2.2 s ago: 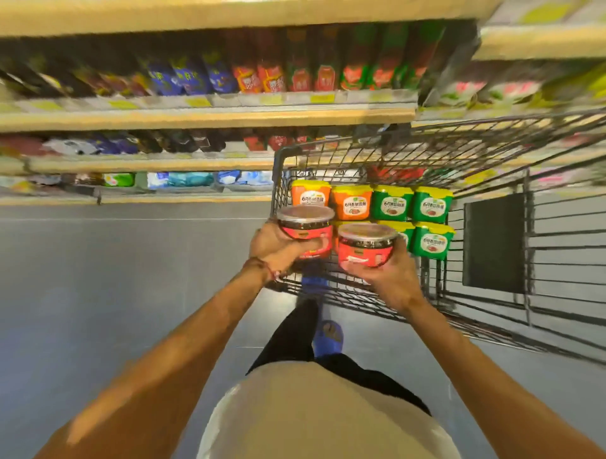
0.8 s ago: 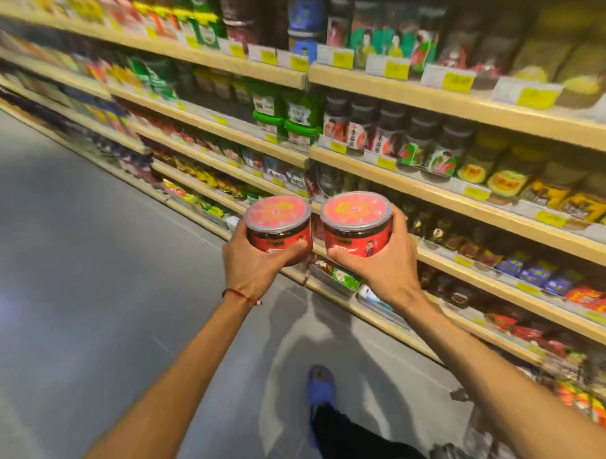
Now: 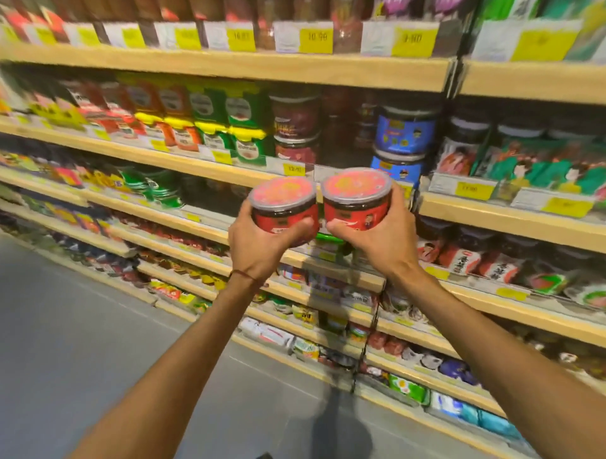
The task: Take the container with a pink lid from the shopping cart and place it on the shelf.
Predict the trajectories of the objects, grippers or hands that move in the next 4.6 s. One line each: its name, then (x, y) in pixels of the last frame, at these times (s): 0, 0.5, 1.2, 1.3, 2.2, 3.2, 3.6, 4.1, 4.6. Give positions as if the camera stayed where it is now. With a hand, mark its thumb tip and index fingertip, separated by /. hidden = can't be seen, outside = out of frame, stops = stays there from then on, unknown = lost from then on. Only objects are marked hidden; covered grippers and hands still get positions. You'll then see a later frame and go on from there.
red jar with pink lid: (284, 208) (261, 146) (272, 142) (272, 142) (269, 142) (317, 123) (337, 116) (342, 122) (344, 121)
red jar with pink lid: (357, 200) (340, 148) (347, 153) (347, 153) (344, 154) (350, 162) stops
left hand: (310, 220)/(269, 191) (274, 155)/(255, 134) (281, 153)/(266, 126) (281, 151)/(265, 126) (277, 154)/(261, 127) (332, 135)/(302, 108) (361, 120)/(324, 111) (365, 130)/(316, 121) (359, 129)/(312, 126)
right hand: (327, 223)/(376, 178) (299, 158)/(357, 131) (314, 146)/(357, 149) (315, 146)/(357, 150) (314, 150)/(356, 159) (363, 161)/(364, 148) (377, 165)/(377, 152) (376, 172)/(379, 164) (379, 174)/(383, 165)

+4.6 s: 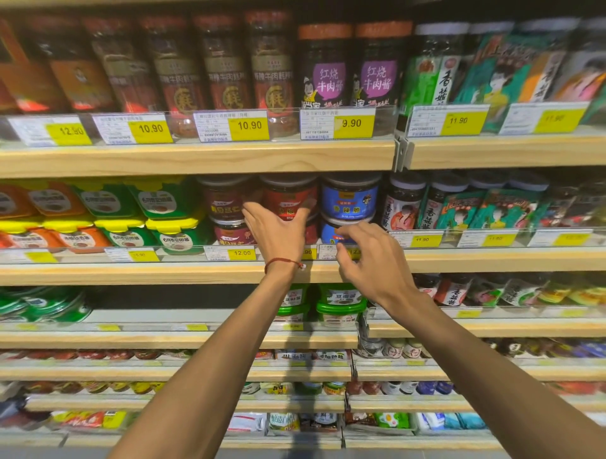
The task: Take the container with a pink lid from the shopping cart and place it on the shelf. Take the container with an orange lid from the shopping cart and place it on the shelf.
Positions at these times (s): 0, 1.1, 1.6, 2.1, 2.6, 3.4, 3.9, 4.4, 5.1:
left hand: (306, 202)/(251, 203) (321, 326)/(319, 301) outside outside outside outside outside outside outside
right hand: (341, 246)/(340, 234) (365, 335)/(374, 315) outside outside outside outside outside outside outside

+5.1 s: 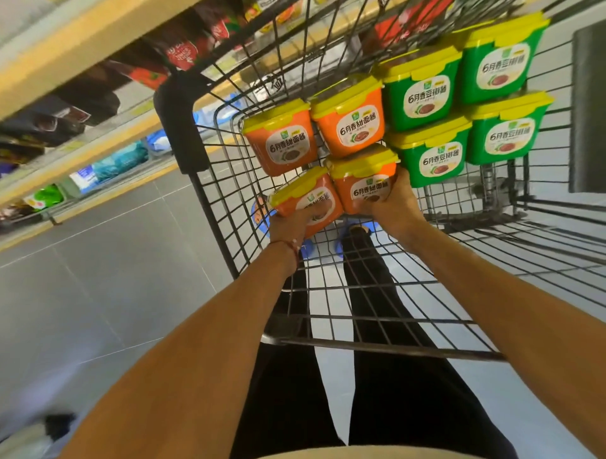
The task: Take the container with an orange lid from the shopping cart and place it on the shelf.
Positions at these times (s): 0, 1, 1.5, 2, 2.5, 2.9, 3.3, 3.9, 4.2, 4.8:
orange tub with yellow lid: (308, 201) (300, 193) (310, 209) (243, 265) outside outside outside outside outside outside
orange tub with yellow lid: (365, 181) (364, 181) (393, 199) (433, 222) (132, 413) outside outside outside outside outside
left hand: (333, 203)/(315, 197) (324, 195)/(308, 191) (346, 222)/(319, 201) (278, 375)/(260, 279) unknown
right hand: (355, 205)/(384, 172) (354, 194)/(355, 182) (394, 230)/(398, 205) (421, 402)/(429, 263) unknown

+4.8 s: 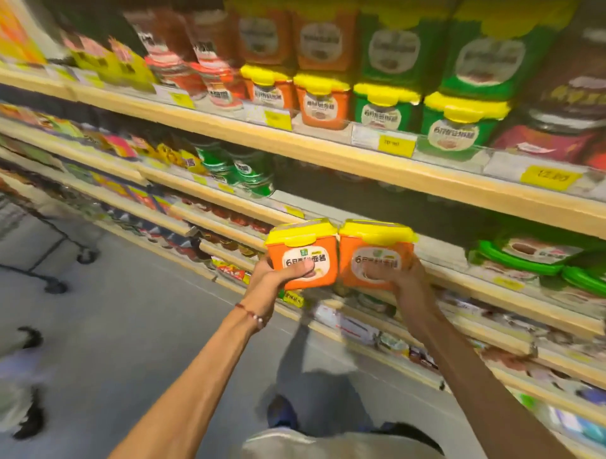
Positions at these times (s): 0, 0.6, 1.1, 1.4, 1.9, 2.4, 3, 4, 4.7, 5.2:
orange tub with yellow lid: (303, 255) (292, 219) (300, 196) (302, 187) (299, 187) (299, 188) (291, 188) (288, 184) stops
orange tub with yellow lid: (376, 255) (353, 239) (347, 226) (350, 225) (346, 213) (347, 207) (346, 205) (344, 199) (339, 200) (334, 203)
left hand: (314, 271)/(306, 252) (297, 233)/(295, 209) (301, 200)/(285, 182) (305, 192)/(290, 189) (298, 189)/(288, 189) (297, 195)/(285, 187) (275, 195)/(270, 180) (320, 199)/(322, 197) (302, 211)/(307, 206) (315, 269)/(318, 252)
right hand: (360, 271)/(367, 245) (334, 252)/(346, 224) (318, 236)/(360, 214) (322, 234)/(363, 214) (318, 219)/(359, 206) (325, 210)/(360, 204) (328, 209)/(357, 205) (335, 201)/(350, 218) (345, 211)/(358, 209) (342, 285)/(362, 275)

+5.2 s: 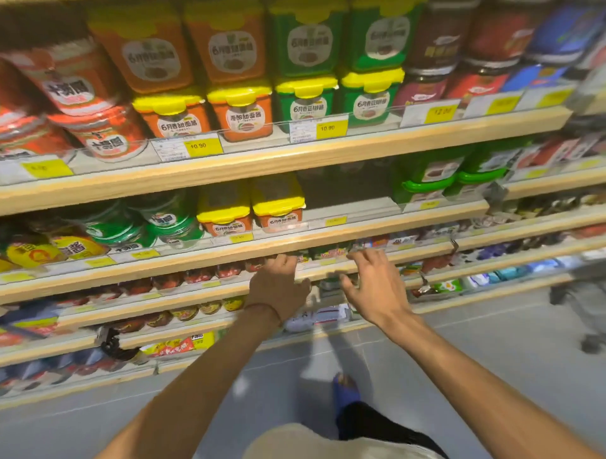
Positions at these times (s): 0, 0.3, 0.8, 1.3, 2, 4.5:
left hand: (307, 278)/(297, 262) (364, 331)/(355, 299) (552, 368)/(532, 332) outside outside outside
right hand: (343, 275)/(350, 258) (399, 349)/(415, 334) (591, 398)/outside outside outside outside

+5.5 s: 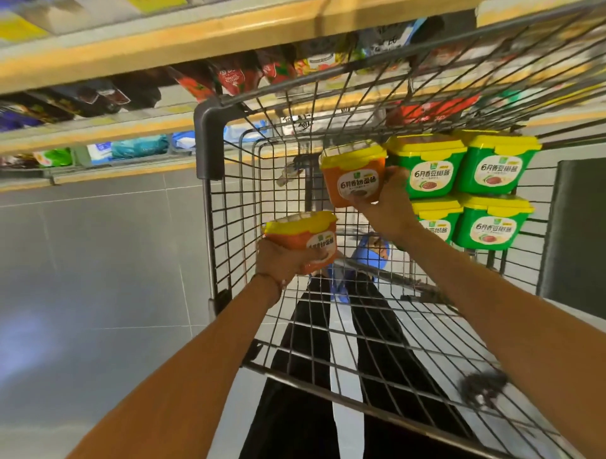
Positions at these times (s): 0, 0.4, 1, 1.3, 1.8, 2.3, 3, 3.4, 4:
orange tub with yellow lid: (302, 242) (306, 239) (303, 240) (298, 244) (295, 273) outside outside outside outside
orange tub with yellow lid: (354, 174) (346, 179) (334, 178) (340, 187) (397, 249) outside outside outside outside
left hand: (324, 252)/(304, 232) (324, 248)/(310, 231) (320, 247)/(305, 230) (319, 246)/(302, 231) (320, 281)/(306, 256) outside/(201, 393) outside outside outside
right hand: (352, 199)/(375, 177) (330, 199)/(346, 182) (321, 195)/(332, 178) (321, 200)/(345, 177) (371, 274)/(414, 214) outside/(372, 362) outside outside outside

